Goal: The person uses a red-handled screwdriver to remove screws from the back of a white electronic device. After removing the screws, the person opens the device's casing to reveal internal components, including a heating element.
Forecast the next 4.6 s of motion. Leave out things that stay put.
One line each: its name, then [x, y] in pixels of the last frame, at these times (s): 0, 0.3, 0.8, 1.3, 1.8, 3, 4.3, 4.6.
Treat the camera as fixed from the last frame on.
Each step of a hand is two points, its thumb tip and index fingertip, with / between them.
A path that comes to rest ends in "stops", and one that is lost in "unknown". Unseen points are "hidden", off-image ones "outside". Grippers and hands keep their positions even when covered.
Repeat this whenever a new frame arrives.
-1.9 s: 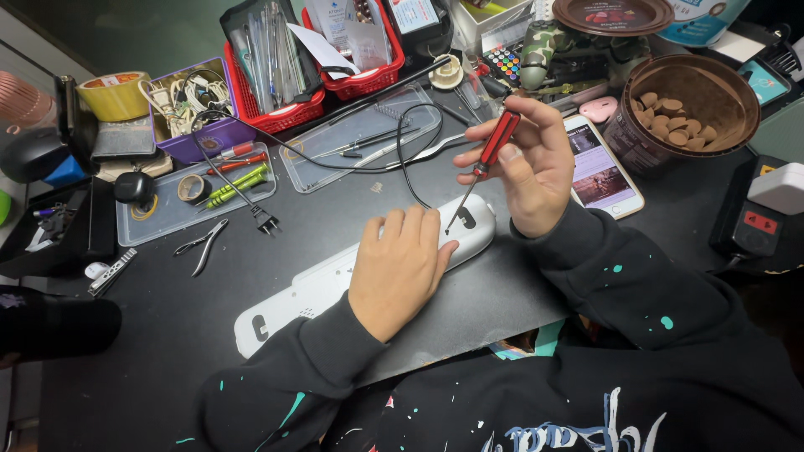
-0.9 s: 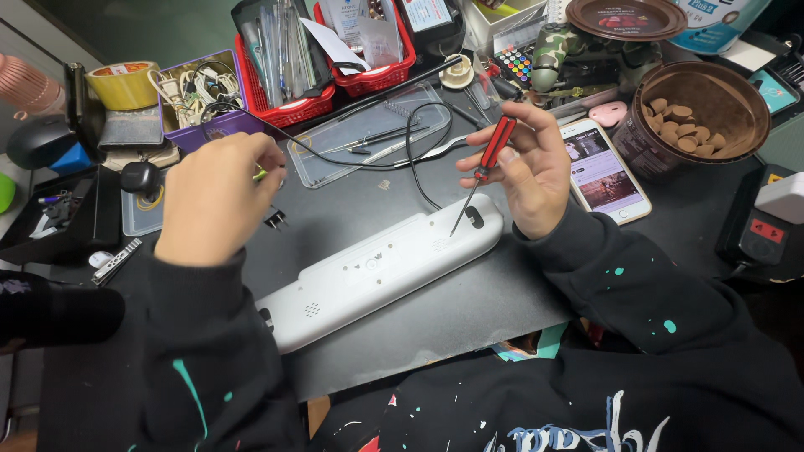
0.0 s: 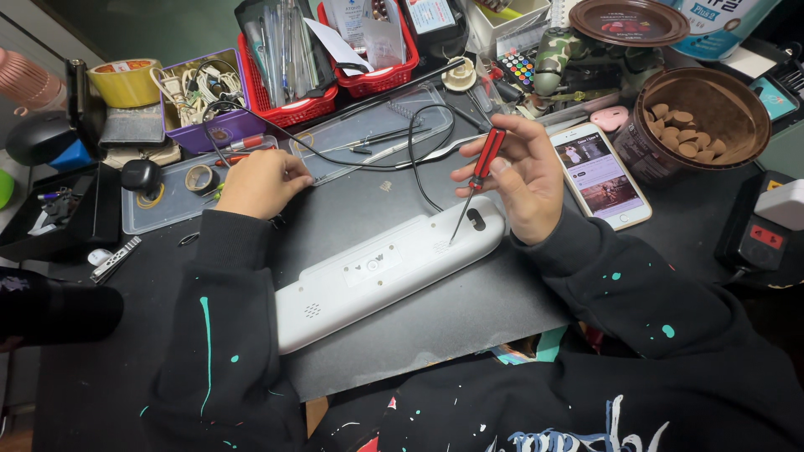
red-handled screwdriver: [479, 176] [479, 177] [483, 171] [488, 150] [471, 168] hidden hidden hidden
left hand: [304, 183]/[306, 180] [304, 184]/[306, 182] [304, 188]/[304, 179] [407, 311]/[401, 227] [397, 306]/[403, 220] [375, 266]/[371, 242] [370, 228]/[373, 201] [365, 233]/[368, 211]
right hand: [496, 162]/[495, 119] [495, 164]/[494, 120] [500, 154]/[502, 112] [484, 139]/[487, 100] [466, 174]/[455, 151] [457, 163]/[444, 164] [439, 199]/[430, 186] [436, 228]/[423, 201]

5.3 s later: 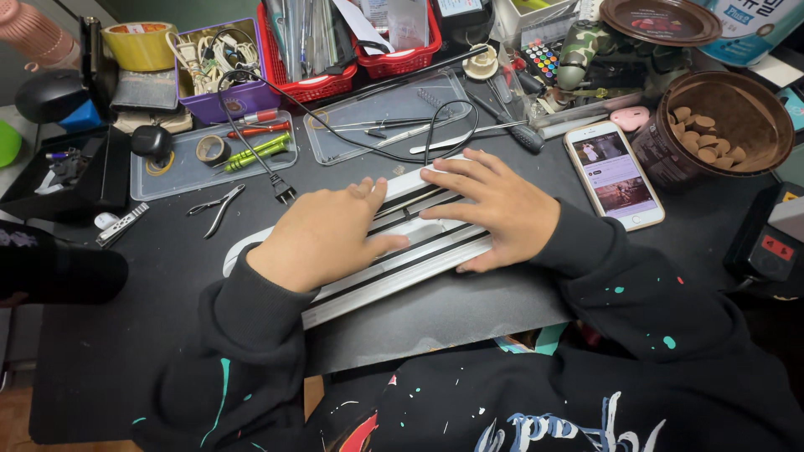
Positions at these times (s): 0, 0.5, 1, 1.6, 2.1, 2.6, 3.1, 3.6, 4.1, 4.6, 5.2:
white vacuum sealer: [373, 241] [365, 241] [362, 235] [358, 225] [358, 219] [389, 206] [392, 199] [373, 200] [383, 220] [389, 230] [385, 242]
left hand: [404, 235]/[381, 186] [376, 291]/[387, 194] [349, 253]/[385, 191] [358, 239]/[382, 179] [374, 273]/[389, 166] [390, 263]/[382, 172] [409, 254]/[387, 162] [388, 243]/[362, 170] [342, 255]/[363, 253] [365, 232]/[377, 180] [363, 240]/[360, 200]
right hand: [454, 268]/[425, 216] [449, 255]/[432, 205] [446, 213]/[439, 190] [459, 217]/[429, 165] [444, 227]/[434, 161] [478, 216]/[495, 108] [481, 209]/[513, 95] [482, 202]/[498, 103] [487, 231]/[498, 123] [481, 234]/[498, 159] [480, 233]/[488, 162]

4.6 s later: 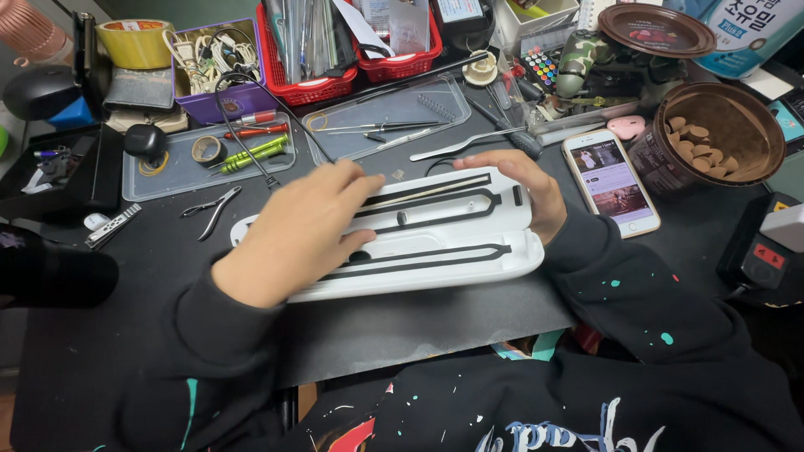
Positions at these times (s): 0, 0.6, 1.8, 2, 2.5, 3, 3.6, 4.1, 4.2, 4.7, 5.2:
white vacuum sealer: [389, 236] [385, 248] [371, 244] [366, 250] [360, 255] [356, 254] [355, 252] stops
left hand: [365, 237]/[378, 185] [363, 245]/[360, 205] [383, 240]/[362, 225] [381, 241]/[363, 220] [382, 246]/[362, 230] [363, 245]/[366, 211] [355, 237]/[366, 214] [317, 234]/[323, 210] [314, 232]/[319, 209] [325, 226]/[330, 213] [363, 222]/[370, 204]
right hand: [482, 241]/[502, 167] [481, 240]/[491, 170] [464, 212]/[478, 163] [459, 224]/[470, 167] [453, 230]/[457, 175] [441, 212]/[439, 169] [439, 222]/[438, 168] [445, 212]/[439, 160] [451, 208]/[440, 162] [481, 181]/[441, 175] [449, 202]/[448, 179]

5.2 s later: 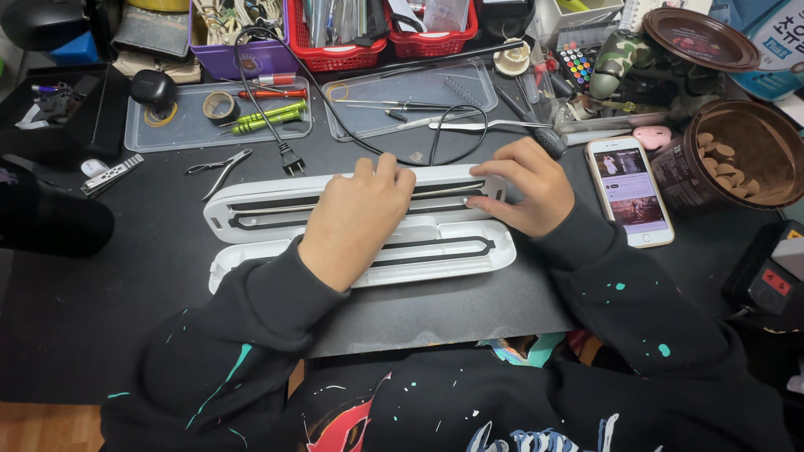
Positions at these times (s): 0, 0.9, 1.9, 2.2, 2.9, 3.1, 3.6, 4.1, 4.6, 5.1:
white vacuum sealer: [362, 231] [385, 236] [385, 240] [385, 240] [389, 246] [389, 246] [389, 247] [388, 245] [390, 247] [392, 251]
left hand: [379, 202]/[389, 184] [331, 204]/[361, 192] [332, 224]/[371, 199] [329, 227]/[367, 205] [345, 237]/[376, 201] [343, 236]/[374, 202] [343, 237]/[369, 201] [342, 238]/[367, 205] [340, 236]/[364, 204] [343, 233]/[360, 200]
right hand: [469, 192]/[472, 168] [495, 174]/[477, 161] [402, 233]/[381, 210] [399, 237]/[383, 212] [388, 233]/[388, 214] [388, 236]/[390, 215] [384, 245]/[390, 217] [375, 273]/[379, 215] [378, 274]/[382, 227] [379, 275]/[383, 230]

